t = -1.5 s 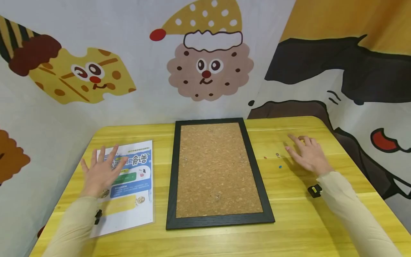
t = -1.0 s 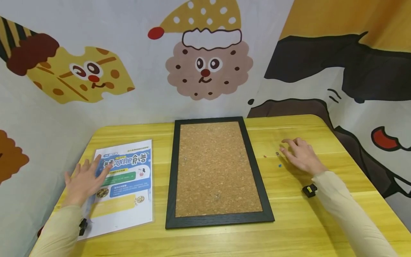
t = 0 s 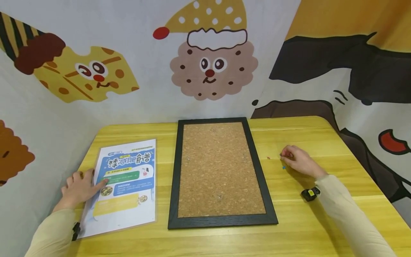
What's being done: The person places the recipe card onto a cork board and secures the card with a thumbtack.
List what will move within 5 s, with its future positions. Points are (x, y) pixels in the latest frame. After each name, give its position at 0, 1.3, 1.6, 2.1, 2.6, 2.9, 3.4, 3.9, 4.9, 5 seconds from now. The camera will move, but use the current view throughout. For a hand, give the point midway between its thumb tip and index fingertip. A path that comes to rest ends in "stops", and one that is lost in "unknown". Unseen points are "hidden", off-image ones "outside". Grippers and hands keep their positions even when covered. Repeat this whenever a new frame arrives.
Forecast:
laminated recipe card: (123, 184) (126, 185) (127, 184) (124, 179) (125, 166) (127, 158) (133, 147) (165, 146) (214, 162) (216, 162)
pale thumbtack: (281, 158) (283, 158) (283, 158) (282, 157) (280, 157) (278, 154) (275, 150) (272, 148) (263, 138) (261, 137)
left hand: (98, 175) (101, 173) (98, 173) (93, 160) (93, 143) (94, 134) (98, 121) (131, 123) (185, 141) (187, 143)
right hand: (283, 158) (285, 156) (285, 156) (285, 154) (281, 154) (280, 153) (278, 148) (274, 146) (264, 136) (262, 136)

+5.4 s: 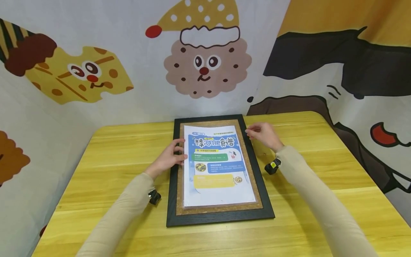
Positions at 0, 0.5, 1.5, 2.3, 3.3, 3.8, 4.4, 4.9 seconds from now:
pale thumbtack: (246, 133) (240, 132) (234, 126) stops
right hand: (248, 132) (242, 132) (236, 125) stops

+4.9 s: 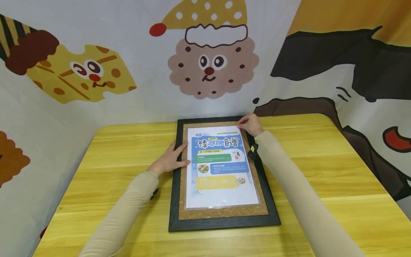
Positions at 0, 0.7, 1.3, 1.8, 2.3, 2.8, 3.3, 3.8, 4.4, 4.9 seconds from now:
right hand: (239, 125) (239, 126) (239, 126) (243, 130) (247, 137) (253, 146) (259, 152) (264, 154) (276, 152) (285, 151)

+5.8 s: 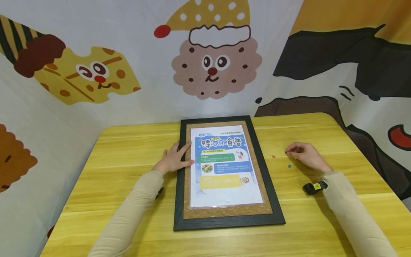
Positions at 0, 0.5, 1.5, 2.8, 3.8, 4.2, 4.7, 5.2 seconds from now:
purple thumbtack: (286, 153) (285, 151) (266, 148) (235, 142) (218, 138) (212, 135) (206, 132) (201, 129)
right hand: (289, 152) (289, 149) (267, 146) (235, 144) (218, 139) (211, 138) (206, 135) (201, 132)

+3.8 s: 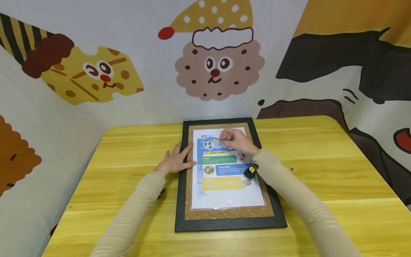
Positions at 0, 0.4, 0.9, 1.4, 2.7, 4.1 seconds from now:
purple thumbtack: (221, 140) (215, 138) (209, 134) (203, 131) (195, 129) (195, 130)
right hand: (221, 141) (214, 140) (208, 137) (203, 134) (196, 130) (196, 130)

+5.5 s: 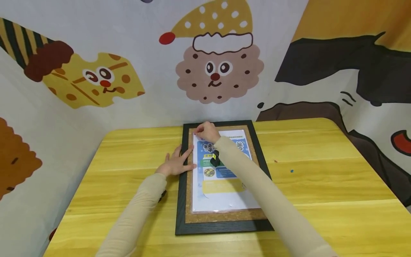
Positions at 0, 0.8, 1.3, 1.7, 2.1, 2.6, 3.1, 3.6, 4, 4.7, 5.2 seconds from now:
right hand: (196, 133) (203, 135) (204, 144) (208, 150) (214, 156) (222, 162) (231, 163) (243, 163) (251, 160) (267, 156) (277, 158)

